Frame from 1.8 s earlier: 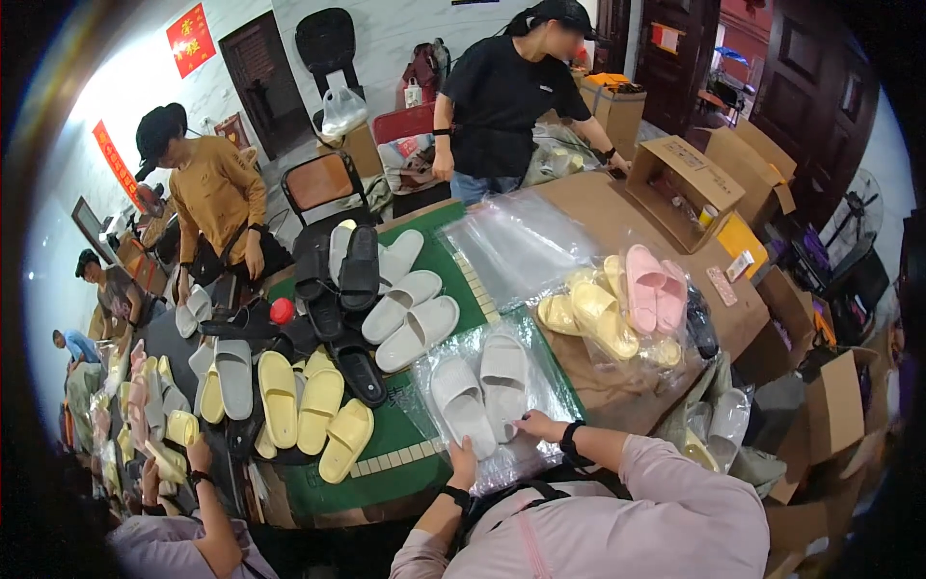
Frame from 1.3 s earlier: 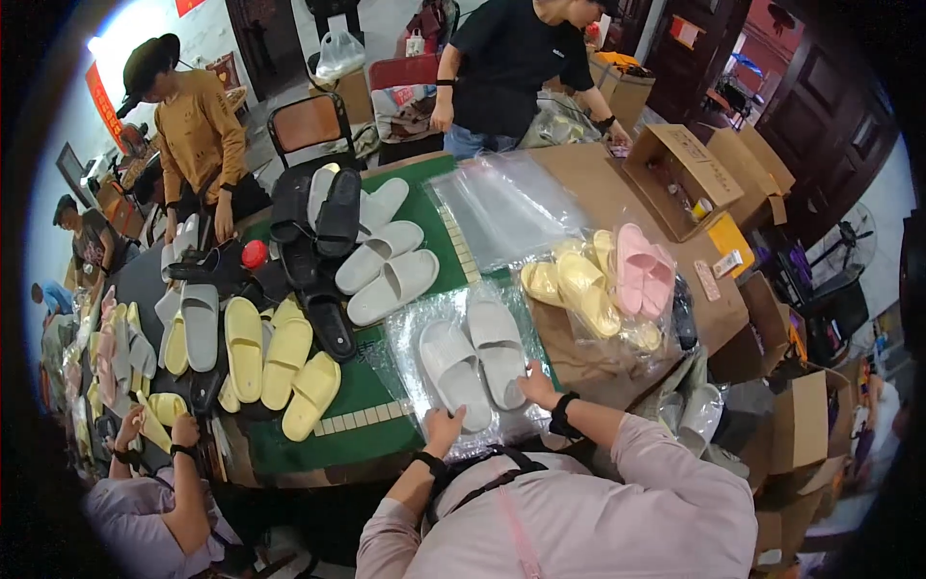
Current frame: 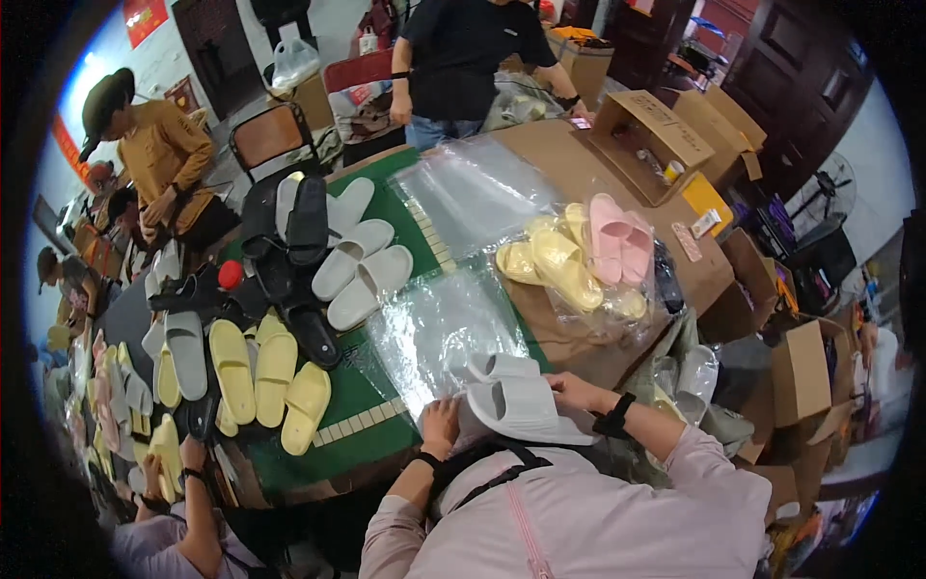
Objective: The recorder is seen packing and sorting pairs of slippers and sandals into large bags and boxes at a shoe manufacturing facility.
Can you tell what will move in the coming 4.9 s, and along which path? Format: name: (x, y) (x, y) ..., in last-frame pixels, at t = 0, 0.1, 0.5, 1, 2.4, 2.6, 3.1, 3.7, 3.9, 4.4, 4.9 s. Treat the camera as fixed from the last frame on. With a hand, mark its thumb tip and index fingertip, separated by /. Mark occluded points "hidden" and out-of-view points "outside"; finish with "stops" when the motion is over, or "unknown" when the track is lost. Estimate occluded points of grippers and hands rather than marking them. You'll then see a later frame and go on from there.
light grey slipper: (524, 413) (524, 422) (524, 436) (515, 423) (523, 398) (516, 393) (490, 397) (462, 360) hidden hidden hidden
light grey slipper: (506, 371) (500, 382) (507, 397) (502, 377) (537, 363) (543, 351) (530, 359) (518, 340) (523, 346) (531, 356) (547, 383)
clear plastic bag: (446, 340) (446, 339) (453, 339) (454, 337) (451, 344) (461, 343) (479, 353) (507, 338) (530, 338) (554, 349) hidden
left hand: (453, 414)/(456, 398) (452, 411)/(453, 395) (454, 386)/(451, 381) (441, 381)/(438, 374) (473, 406)/(477, 376) (484, 423)/(496, 387) (485, 427)/(507, 399) (511, 432)/(526, 414) (527, 441)/(544, 427) (516, 452)/(535, 440) (516, 440)/(532, 426)
right hand: (542, 399)/(530, 393) (540, 407)/(529, 401) (539, 420)/(528, 418) (530, 405)/(519, 401) (524, 386)/(519, 382) (513, 386)/(516, 379) (508, 401)/(509, 393) (488, 395)/(490, 378) (483, 390)/(489, 371) (479, 380)/(488, 370) (559, 387)/(561, 377)

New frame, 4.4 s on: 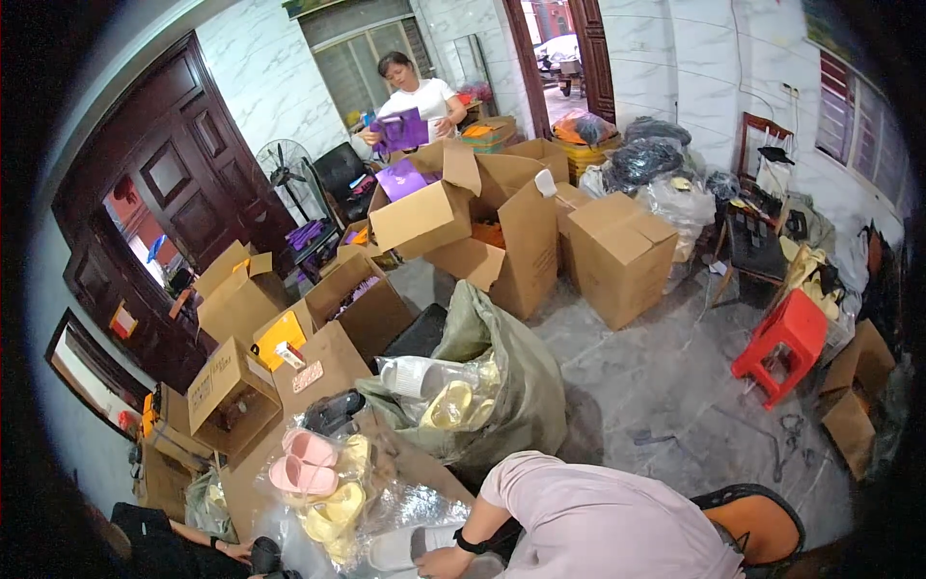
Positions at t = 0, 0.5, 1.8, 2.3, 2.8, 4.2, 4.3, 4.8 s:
left hand: (492, 555)/(479, 540) (480, 558)/(466, 545) (453, 574)/(441, 567) unknown
right hand: outside/(434, 575) (418, 537)/(414, 531) (486, 498)/(480, 497) (483, 433)/(456, 397) (475, 421)/(471, 420) (513, 431)/(493, 411) (516, 430)/(496, 408) (497, 432)/(482, 410)

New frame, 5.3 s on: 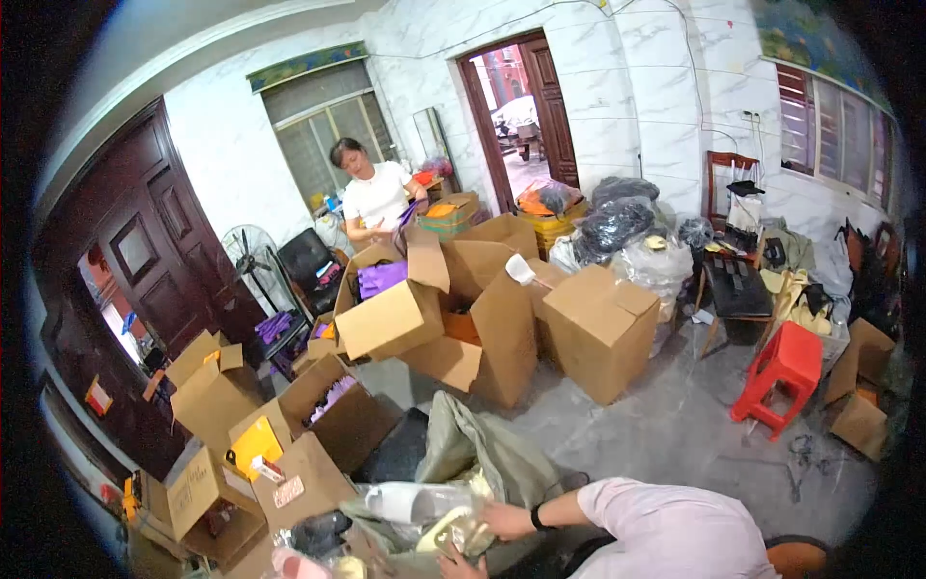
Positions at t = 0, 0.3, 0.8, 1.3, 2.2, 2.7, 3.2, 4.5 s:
large green woven sack: (460, 492) (458, 477) (455, 493) (452, 511) (437, 495) (452, 496) (451, 479) (463, 509)
left hand: (484, 561)/(449, 548) (489, 563)/(460, 547) (461, 565)/(458, 541) (471, 571)/(471, 549) (470, 557)/(460, 551) (424, 559)/(406, 565) (430, 542)/(423, 551) (362, 520)/(372, 519)
right hand: (502, 538)/(487, 530) (512, 533)/(506, 527) (509, 513)/(509, 512) (523, 509)/(520, 508) (497, 399)/(500, 401) (460, 385)/(467, 409) (457, 376)/(461, 378) (590, 450)/(581, 452)

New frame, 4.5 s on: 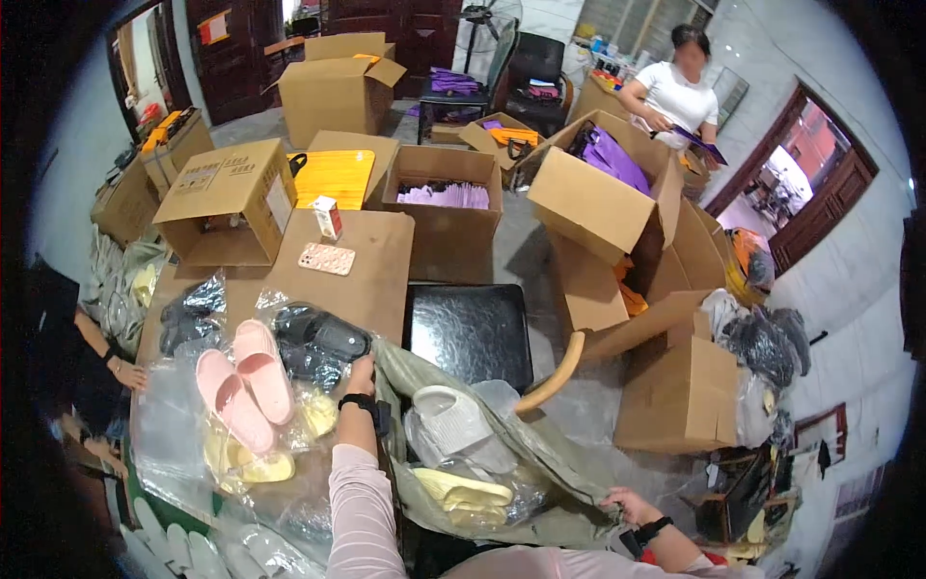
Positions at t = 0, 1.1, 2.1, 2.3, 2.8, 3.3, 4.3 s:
large green woven sack: (485, 460) (490, 479) (495, 476) (500, 478) (498, 489) (492, 487) (487, 481)
left hand: (370, 351)/(379, 355) (368, 360)/(374, 369) (401, 356)/(403, 365) (413, 364)/(411, 370) (416, 381)/(416, 387) (408, 376)/(412, 382) (403, 388)/(404, 383)
right hand: (606, 508)/(598, 500) (630, 536)/(628, 523) (621, 546)/(622, 534) (623, 546)/(625, 535) (620, 545)/(621, 537) (614, 533)/(609, 527) (537, 437)/(544, 439)

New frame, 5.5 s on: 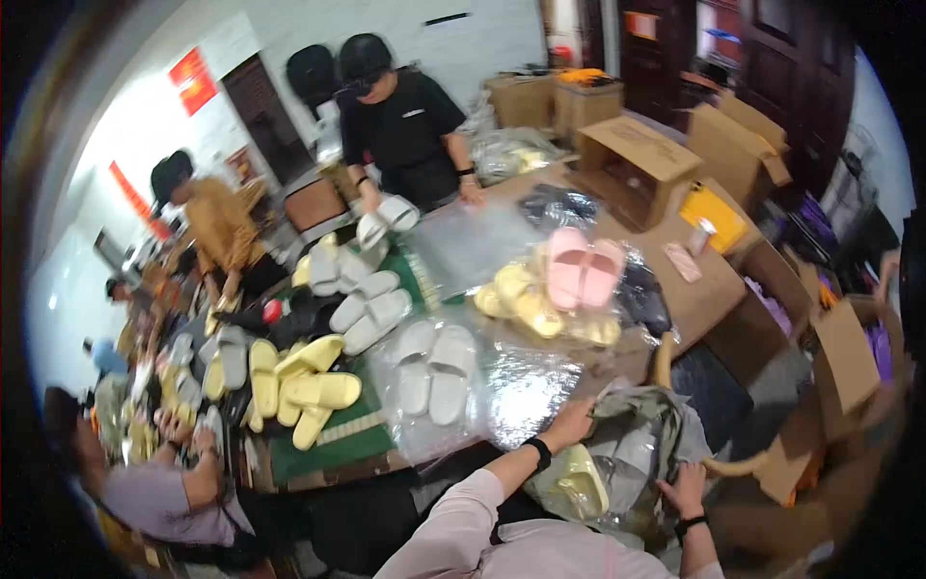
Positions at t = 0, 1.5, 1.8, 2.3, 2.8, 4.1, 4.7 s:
large green woven sack: (625, 466) (644, 463) (642, 467) (634, 486) (639, 495) (644, 478) (644, 478)
left hand: (590, 417)/(594, 401) (554, 520)/(553, 517) (550, 524)/(546, 521) (518, 531)/(521, 528) (537, 526)/(543, 526) (548, 281)/(516, 278) (525, 308)/(524, 307)
right hand: (663, 483)/(684, 465) (756, 448)/(764, 441) (758, 447)/(764, 440) (742, 466)/(754, 463) (544, 561)/(559, 557) (572, 515)/(588, 498) (573, 506)/(590, 490)

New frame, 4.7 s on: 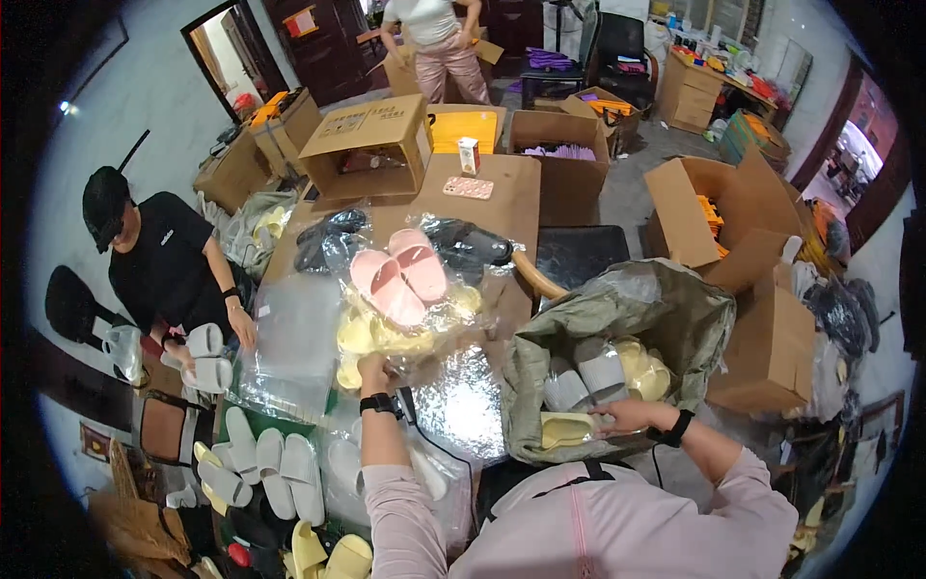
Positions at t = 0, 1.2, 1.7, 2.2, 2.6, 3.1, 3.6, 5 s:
stack of bagged pink and yellow slippers: (388, 308) (650, 390) (638, 396) (610, 371) (620, 368) (619, 369) (621, 363) (621, 378)
left hand: (382, 355)/(381, 356) (565, 403)/(570, 385) (592, 384)/(592, 376) (543, 355)/(549, 351) (565, 418)/(545, 384) (555, 462)/(552, 457) (566, 416)/(561, 388) (517, 380)/(504, 387)
right hand: (598, 435)/(591, 412) (637, 443)/(637, 422) (654, 404)/(660, 381) (703, 351)/(683, 359) (621, 384)/(641, 354) (578, 401)/(594, 364) (584, 397)/(596, 359) (718, 406)/(712, 407)

